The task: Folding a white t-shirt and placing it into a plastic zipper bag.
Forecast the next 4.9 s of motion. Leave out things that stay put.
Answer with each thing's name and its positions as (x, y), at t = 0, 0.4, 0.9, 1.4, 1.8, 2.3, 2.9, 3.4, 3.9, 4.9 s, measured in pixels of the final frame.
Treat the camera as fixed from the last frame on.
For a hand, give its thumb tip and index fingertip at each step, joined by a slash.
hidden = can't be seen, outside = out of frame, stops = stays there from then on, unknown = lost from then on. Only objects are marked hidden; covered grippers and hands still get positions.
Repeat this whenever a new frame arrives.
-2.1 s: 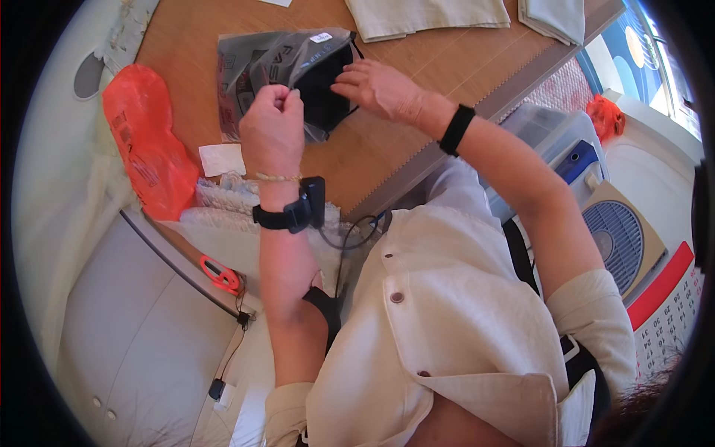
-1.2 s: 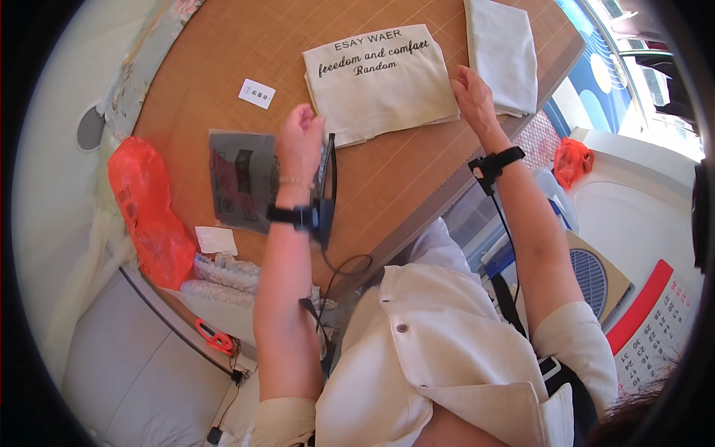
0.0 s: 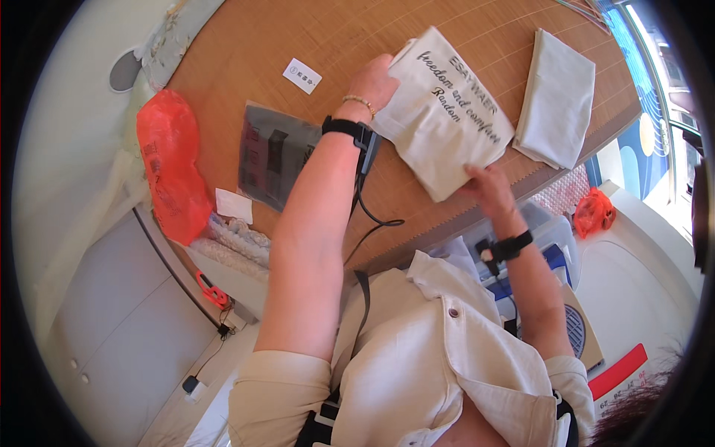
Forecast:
white t-shirt with black print: (442, 114) (440, 124) (439, 126) (442, 131) (434, 162) (439, 161) (418, 225) (378, 230) (350, 220) (432, 196)
plastic zipper bag printed FASHION: (288, 156) (288, 156) (288, 156) (288, 156) (288, 156) (288, 156) (300, 173) (297, 173) (288, 178) (300, 179)
left hand: (399, 78)/(393, 68) (435, 125)/(428, 107) (428, 193)/(438, 193) (417, 182)/(419, 175) (432, 161)/(436, 160) (440, 155)/(450, 160) (350, 200)/(339, 191) (324, 191)/(316, 187) (313, 196)/(307, 193) (397, 211)/(387, 191)
right hand: (470, 165)/(463, 160) (448, 190)/(445, 184) (442, 70)/(437, 48) (463, 92)/(458, 71) (462, 160)/(451, 125) (446, 177)/(454, 146) (440, 230)/(434, 210) (397, 235)/(390, 216) (364, 227)/(355, 206) (442, 208)/(451, 183)

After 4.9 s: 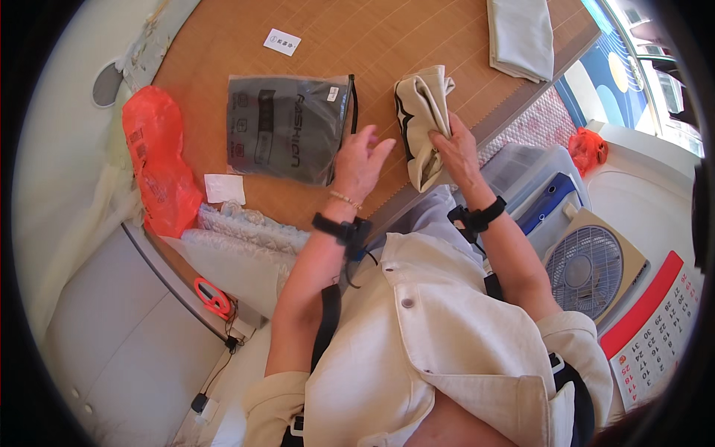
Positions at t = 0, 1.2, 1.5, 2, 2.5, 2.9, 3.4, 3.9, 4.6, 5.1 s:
white t-shirt with black print: (423, 123) (408, 135) (349, 143) (292, 132) (293, 131) (311, 116) (426, 96) (417, 99) (420, 100) (408, 83)
left hand: (392, 147)/(378, 132) (366, 136)/(367, 124) (292, 141)/(295, 125) (246, 124)/(246, 118) (248, 135)/(249, 130) (265, 122)/(267, 112) (385, 70)/(380, 65) (387, 142)/(377, 137) (402, 115)/(397, 115) (419, 93)/(415, 97)
right hand: (437, 133)/(440, 110) (466, 136)/(460, 119) (415, 158)/(405, 135) (337, 147)/(331, 129) (343, 140)/(337, 124) (376, 136)/(371, 119) (474, 143)/(471, 134) (458, 76)/(467, 64) (459, 84)/(455, 69) (438, 107)/(434, 87)

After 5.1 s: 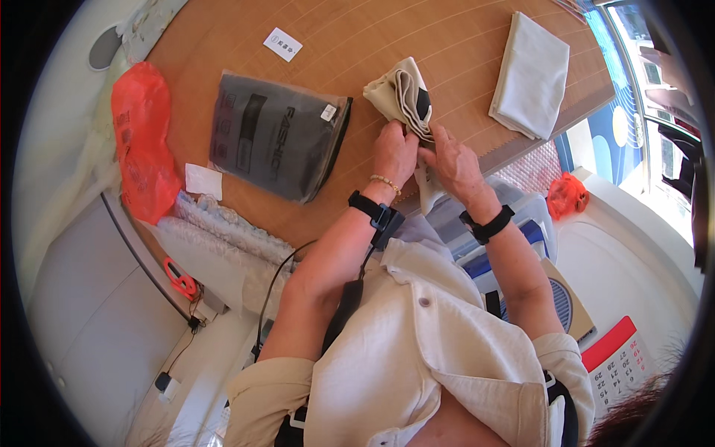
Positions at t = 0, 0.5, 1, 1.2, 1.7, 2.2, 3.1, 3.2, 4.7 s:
white t-shirt with black print: (409, 116) (427, 132) (399, 199) (379, 209) (373, 209) (379, 217) (329, 178) (325, 181) (286, 157)
plastic zipper bag printed FASHION: (278, 135) (278, 135) (274, 134) (269, 138) (269, 138) (273, 141) (257, 143) (256, 141) (263, 153)
left hand: (418, 129)/(413, 130) (376, 166)/(363, 143) (316, 156)/(311, 152) (308, 157)/(301, 153) (272, 147)/(267, 142) (277, 179)/(273, 173) (285, 183)/(282, 175) (288, 181)/(285, 174) (290, 221)/(288, 212)
right hand: (432, 150)/(434, 128) (443, 145)/(452, 119) (418, 216)/(415, 189) (398, 226)/(394, 195) (390, 227)/(388, 199) (400, 239)/(397, 212) (352, 190)/(336, 161) (349, 191)/(333, 162) (299, 152)/(294, 131)

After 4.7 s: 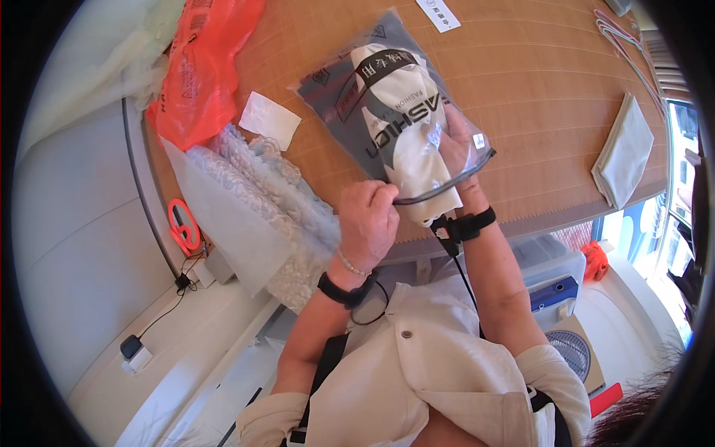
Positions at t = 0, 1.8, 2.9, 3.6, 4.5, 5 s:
white t-shirt with black print: (407, 129) (365, 95) (364, 98) (385, 95) (371, 96) (377, 94)
plastic zipper bag printed FASHION: (393, 111) (368, 96) (362, 101) (383, 99) (372, 104) (375, 100)
left hand: (387, 205)/(394, 194) (445, 157)/(450, 144) (455, 173)/(452, 158) (334, 155)/(345, 155) (324, 143)/(355, 139) (322, 143)/(359, 140)
right hand: (428, 129)/(427, 103) (391, 102)/(372, 86) (370, 114)/(360, 98) (398, 99)/(380, 90) (373, 104)/(360, 92) (383, 111)/(375, 99)

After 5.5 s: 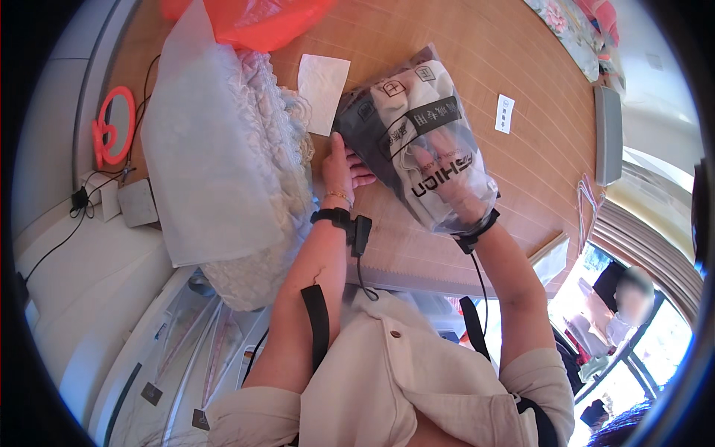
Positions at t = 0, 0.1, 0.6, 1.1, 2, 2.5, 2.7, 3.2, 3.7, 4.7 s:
plastic zipper bag printed FASHION: (418, 137) (417, 136) (416, 135) (414, 138) (413, 139) (415, 138) (414, 138) (411, 136) (409, 133) (398, 131)
left hand: (336, 132)/(363, 148) (336, 133)/(363, 150) (348, 136)/(366, 152) (391, 139)/(381, 130) (385, 160)/(381, 148) (379, 160)/(377, 159) (377, 158)/(376, 158) (386, 158)/(382, 154) (388, 153)/(387, 149) (364, 156)/(362, 151)

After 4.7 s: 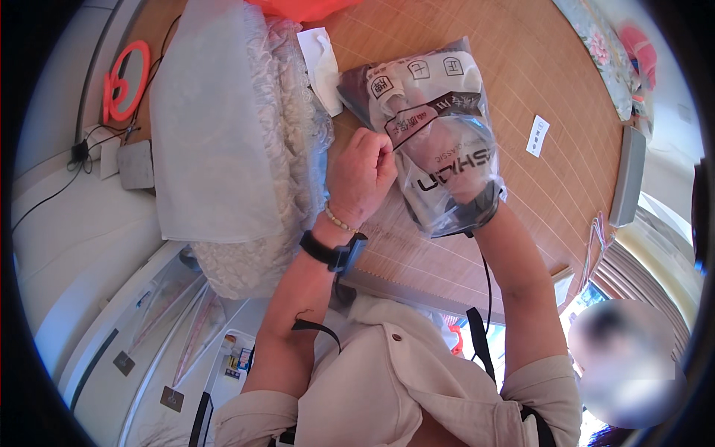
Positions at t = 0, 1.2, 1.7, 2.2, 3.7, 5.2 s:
white t-shirt with black print: hidden (426, 122) (417, 127) (416, 131) (424, 140) (429, 139)
left hand: (385, 153)/(384, 147) (418, 127)/(413, 122) (370, 154)/(366, 146) (352, 124)/(373, 128) (354, 95)/(355, 104) (380, 164)/(376, 164)

